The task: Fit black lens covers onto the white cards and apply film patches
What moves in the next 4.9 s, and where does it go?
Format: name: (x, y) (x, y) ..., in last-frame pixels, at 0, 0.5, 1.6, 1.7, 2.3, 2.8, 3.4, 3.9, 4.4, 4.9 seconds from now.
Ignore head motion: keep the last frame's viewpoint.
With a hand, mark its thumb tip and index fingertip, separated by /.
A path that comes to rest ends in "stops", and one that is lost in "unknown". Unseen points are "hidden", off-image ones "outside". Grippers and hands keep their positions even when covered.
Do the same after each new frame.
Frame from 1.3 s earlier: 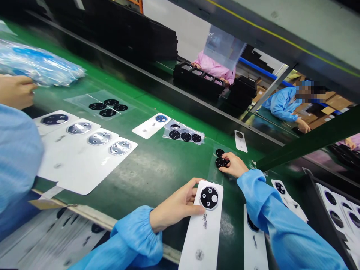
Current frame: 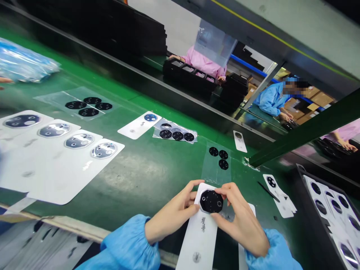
left hand: (206, 205)/(206, 184) (207, 206)/(207, 185) (206, 205)/(207, 186) (205, 203)/(207, 185) (205, 195)/(207, 182) (203, 193)/(205, 179) (200, 191)/(202, 177) (201, 190)/(202, 178) (215, 208)/(207, 182) (214, 207)/(207, 183)
right hand: (218, 212)/(214, 195) (215, 211)/(211, 195) (214, 210)/(209, 196) (214, 210)/(209, 198) (214, 210)/(209, 194) (211, 210)/(212, 196) (229, 199)/(226, 186) (219, 196)/(216, 197) (220, 196)/(219, 204) (222, 195)/(221, 206)

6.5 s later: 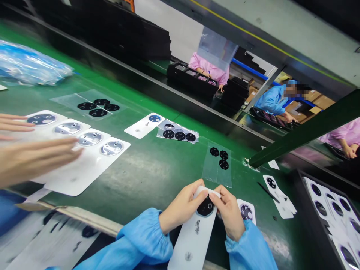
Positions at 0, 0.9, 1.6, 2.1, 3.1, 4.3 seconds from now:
white phone back card: (195, 232) (222, 215) (220, 219) (212, 221) (200, 196) (197, 197)
round black lens cover: (205, 205) (219, 192) (218, 186) (218, 189) (202, 170) (198, 171)
left hand: (211, 190)/(201, 198) (215, 207)/(217, 181) (210, 188)/(214, 179) (213, 189)/(210, 177) (199, 171)/(194, 167) (198, 174)/(194, 169)
right hand: (211, 191)/(215, 202) (220, 188)/(214, 194) (224, 188)/(223, 199) (222, 188)/(224, 201) (208, 202)/(206, 200) (206, 202)/(205, 200)

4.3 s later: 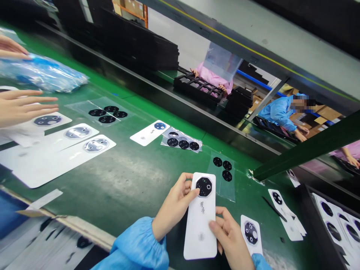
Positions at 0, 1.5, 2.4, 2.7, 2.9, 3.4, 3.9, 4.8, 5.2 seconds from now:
white phone back card: (201, 215) (206, 221) (230, 152) (225, 142) (229, 148) stops
round black lens cover: (204, 187) (203, 189) (231, 140) (226, 136) (230, 143) stops
white phone back card: (252, 240) (252, 240) (252, 240) (252, 240) (252, 240) (257, 269) (232, 266) (187, 207) (185, 201)
left hand: (201, 187)/(197, 181) (204, 189)/(198, 185) (197, 180)/(196, 173) (200, 185)/(200, 180) (200, 187)/(201, 182) outside (223, 227)/(219, 195) (198, 197)/(194, 176) (197, 197)/(193, 176)
right hand: (209, 219)/(207, 216) (217, 218)/(217, 197) (232, 149)/(232, 150) (226, 139)/(226, 139) (235, 147)/(235, 146) (257, 228)/(257, 223) (236, 194)/(233, 199) (228, 181)/(230, 172) (228, 181)/(231, 172)

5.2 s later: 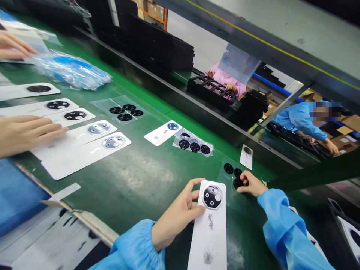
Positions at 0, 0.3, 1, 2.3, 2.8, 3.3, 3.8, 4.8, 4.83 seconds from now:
white phone back card: (210, 227) (209, 228) (207, 228) (205, 212) (199, 206) (201, 209) (214, 219) (239, 243) (238, 243)
round black lens cover: (238, 184) (239, 183) (239, 184) (240, 186) (241, 186) (243, 186) (243, 193) (228, 212) (228, 212)
left hand: (210, 209)/(206, 184) (210, 209)/(206, 183) (212, 208)/(221, 192) (202, 199)/(191, 186) (201, 199)/(192, 186) (203, 202)/(194, 188) (209, 209)/(203, 188) (221, 225)/(223, 195) (221, 225)/(223, 195)
right hand: (239, 190)/(243, 181) (239, 191)/(241, 180) (239, 190)/(239, 180) (239, 191)/(241, 183) (240, 192)/(241, 183) (243, 190)/(243, 181) (243, 201)/(242, 188) (232, 223)/(230, 206) (232, 223)/(229, 206)

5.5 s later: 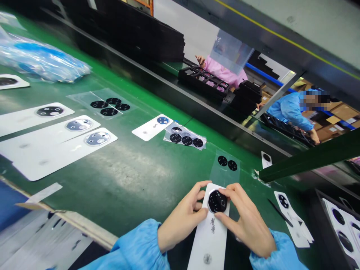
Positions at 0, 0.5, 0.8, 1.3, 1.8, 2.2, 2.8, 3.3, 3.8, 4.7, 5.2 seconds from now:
white phone back card: (211, 229) (208, 231) (204, 232) (202, 232) (201, 230) (200, 228) (202, 229) (204, 230) (202, 232) (203, 243) (211, 235)
round black lens cover: (217, 201) (216, 202) (215, 203) (212, 202) (210, 201) (209, 199) (211, 200) (214, 201) (211, 203) (212, 212) (217, 205)
left hand: (211, 213)/(214, 185) (209, 196)/(212, 185) (210, 195)/(211, 185) (206, 194)/(207, 184) (206, 193)/(207, 184) (206, 191)/(207, 183) (211, 191)/(209, 183) (221, 209)/(209, 182) (221, 213)/(208, 184) (217, 192)/(206, 200) (216, 209)/(214, 200)
right hand: (221, 210)/(218, 195) (219, 212)/(216, 198) (217, 210)/(215, 194) (215, 213)/(217, 192) (225, 220)/(222, 198) (229, 215)/(222, 198) (224, 201)/(219, 199) (226, 204)/(221, 203) (223, 206)/(218, 208) (219, 194)/(221, 206) (214, 207)/(216, 197)

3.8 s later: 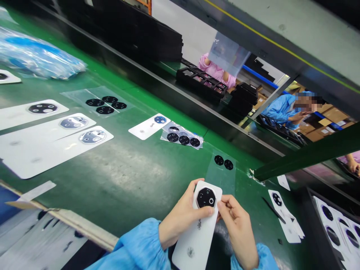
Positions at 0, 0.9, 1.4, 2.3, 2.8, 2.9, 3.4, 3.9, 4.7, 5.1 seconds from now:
white phone back card: (197, 227) (197, 238) (206, 232) (211, 240) (223, 229) (221, 221) (236, 141) (229, 145) (237, 148) (237, 148)
round black lens cover: (206, 199) (207, 209) (213, 203) (215, 213) (225, 207) (219, 198) (239, 135) (231, 138) (237, 140) (237, 140)
left hand: (216, 210)/(204, 182) (212, 189)/(202, 198) (212, 205)/(210, 198) (211, 192)/(203, 198) (207, 182)/(198, 191) (200, 171)/(196, 173) unknown
right hand: (218, 203)/(213, 205) (214, 192)/(216, 204) (209, 204)/(212, 195) (212, 204)/(209, 206) (209, 208)/(208, 209) (212, 216)/(212, 215) (235, 140)/(235, 140) (233, 146)/(233, 144) (200, 141)/(199, 142) (201, 141)/(200, 142)

